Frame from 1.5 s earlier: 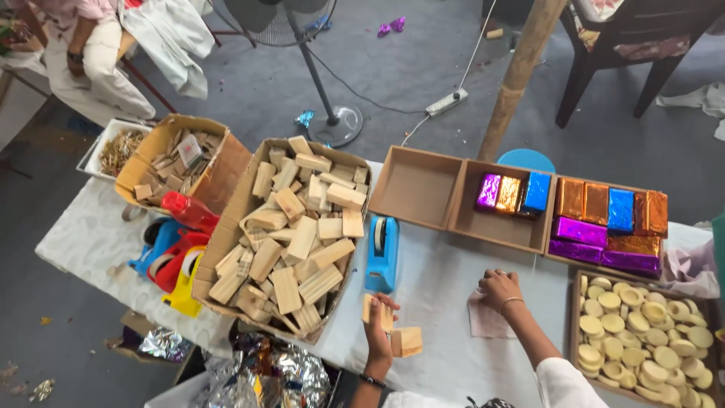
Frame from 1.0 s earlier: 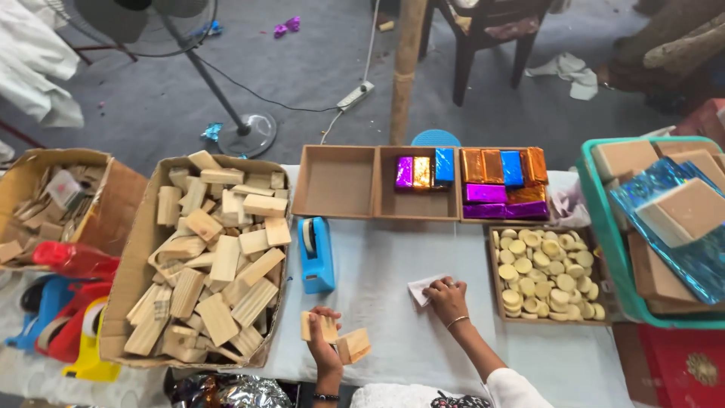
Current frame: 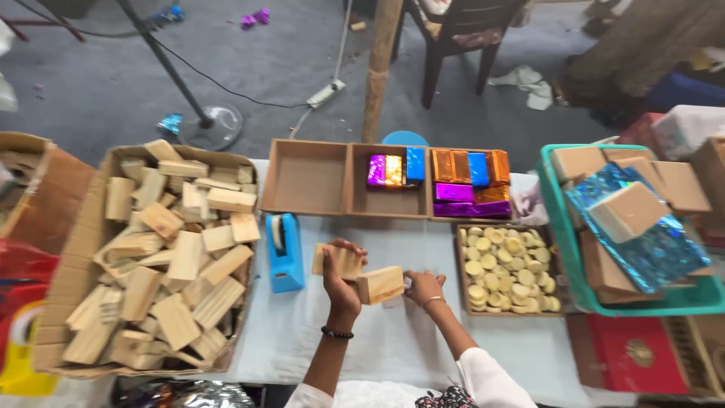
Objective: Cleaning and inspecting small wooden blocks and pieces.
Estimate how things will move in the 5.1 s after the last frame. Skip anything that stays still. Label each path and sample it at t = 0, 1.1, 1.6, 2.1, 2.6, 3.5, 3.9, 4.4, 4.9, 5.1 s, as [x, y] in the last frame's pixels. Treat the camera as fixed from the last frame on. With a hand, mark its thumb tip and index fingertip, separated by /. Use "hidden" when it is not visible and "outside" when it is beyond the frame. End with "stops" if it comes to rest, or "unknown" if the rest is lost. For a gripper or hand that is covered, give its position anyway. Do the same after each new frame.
thick wooden block: [382, 284] [398, 286] [426, 269] [402, 277] [386, 283] [382, 263] [387, 265] [387, 256] [390, 295] [416, 308]
thin wooden block: [336, 261] [351, 255] [386, 313] [374, 315] [340, 281] [332, 274] [339, 254] [354, 258] [362, 258] [389, 258]
small white cloth: [411, 283] [434, 284] [420, 285] [418, 273] [451, 250] [395, 291] [364, 269] [418, 260] [401, 272] [451, 250]
left hand: [324, 251]/[344, 246] [369, 251]/[365, 250] [403, 296]/[412, 284] [392, 300]/[404, 291] [340, 272]/[351, 268] [332, 262]/[345, 261] [344, 249]/[354, 257] [345, 248]/[364, 239] [342, 259]/[386, 250] [349, 249]/[402, 253]
right hand: [407, 291]/[406, 274] [442, 298]/[437, 277] [420, 308]/[416, 294] [421, 293]/[425, 290] [459, 255]/[450, 266] [408, 295]/[390, 286] [375, 293]/[372, 274] [434, 262]/[417, 266] [419, 279]/[408, 273] [468, 263]/[452, 264]

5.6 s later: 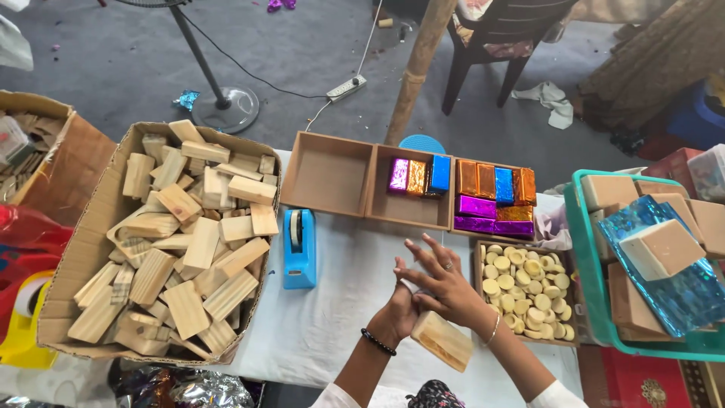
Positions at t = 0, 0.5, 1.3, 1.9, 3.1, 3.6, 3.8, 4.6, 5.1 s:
thick wooden block: [443, 340] [463, 364] [442, 289] [466, 287] [455, 252] [428, 282] [420, 289] [402, 292] [410, 284]
thin wooden block: [428, 287] [439, 304] [429, 296] [421, 290] [429, 275] hidden hidden hidden hidden
small white cloth: [412, 284] [439, 235] [458, 289] [496, 277] hidden [447, 326] [465, 320] [410, 283] [407, 290]
left hand: [393, 257]/[444, 259] [426, 288]/[455, 300] [385, 238]/[405, 255] [416, 263]/[420, 269] [427, 264]/[427, 285] [418, 260]/[431, 262] [441, 287]/[423, 272] [399, 298]/[398, 284] [386, 289]/[387, 285]
right hand: [412, 297]/[397, 272] [441, 230]/[437, 236] [480, 274]/[462, 269] [504, 268]/[493, 274] [470, 277]/[465, 255] [444, 307]/[446, 283] [467, 309]/[471, 292] [426, 293]/[424, 275] [411, 308]/[398, 287]

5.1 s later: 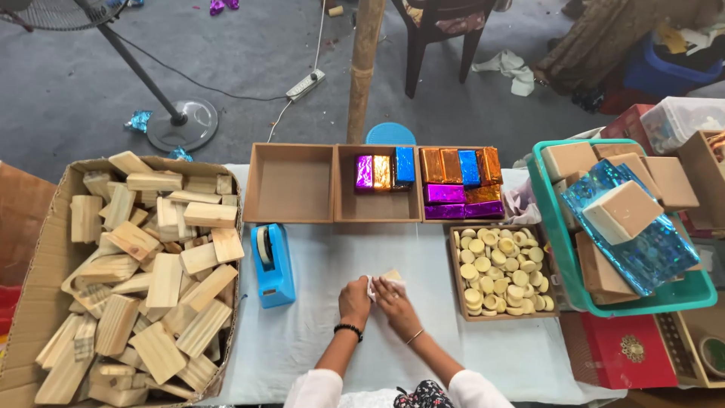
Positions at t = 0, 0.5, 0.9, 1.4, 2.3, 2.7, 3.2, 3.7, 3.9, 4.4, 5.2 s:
thick wooden block: [387, 281] [388, 280] [384, 284] [379, 285] [384, 268] [385, 262] [385, 265] [386, 265] [378, 273] [377, 289] [377, 288]
small white cloth: [385, 288] [385, 286] [386, 288] [398, 278] [383, 273] [384, 269] [381, 272] [383, 272] [392, 265] [401, 280] [402, 280]
left hand: [364, 291]/[365, 286] [372, 298]/[368, 286] [369, 299]/[364, 293] [369, 295]/[366, 287] [368, 285]/[360, 281] [366, 282]/[362, 277] [367, 282]/[364, 274] [365, 280]/[363, 277] [371, 287]/[370, 284] [375, 302]/[370, 277] [372, 302]/[367, 278]
right hand: [392, 305]/[375, 287] [392, 302]/[378, 277] [388, 303]/[377, 284] [394, 291]/[388, 271] [381, 288]/[373, 268] [383, 284]/[374, 265] [384, 285]/[377, 270] [394, 286]/[380, 270] [399, 283]/[394, 258] [391, 297]/[384, 275] [389, 295]/[388, 273]

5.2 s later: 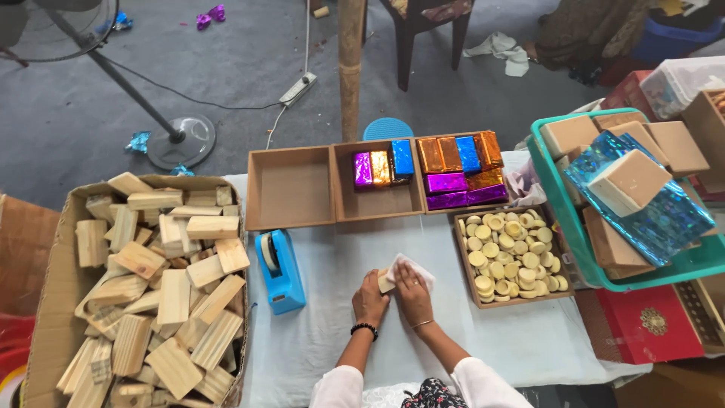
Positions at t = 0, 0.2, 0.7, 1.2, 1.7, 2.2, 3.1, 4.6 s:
thick wooden block: [387, 281] [394, 280] [392, 281] [394, 277] [401, 272] [402, 272] [389, 275] [388, 273]
small white cloth: [411, 271] [424, 271] [426, 281] [408, 273] [400, 277] [401, 274] [404, 280] [413, 280]
left hand: [384, 295]/[376, 272] [381, 292]/[377, 272] [385, 292]/[380, 271] [381, 287]/[379, 274] [382, 285]/[377, 277] [381, 286]/[377, 276] [376, 287]/[374, 273] [368, 286]/[369, 271]
right hand: [400, 287]/[397, 266] [411, 283]/[405, 263] [411, 299]/[402, 275] [400, 291]/[386, 272] [400, 292]/[381, 279] [404, 294]/[382, 280] [408, 303]/[381, 283] [418, 293]/[412, 259]

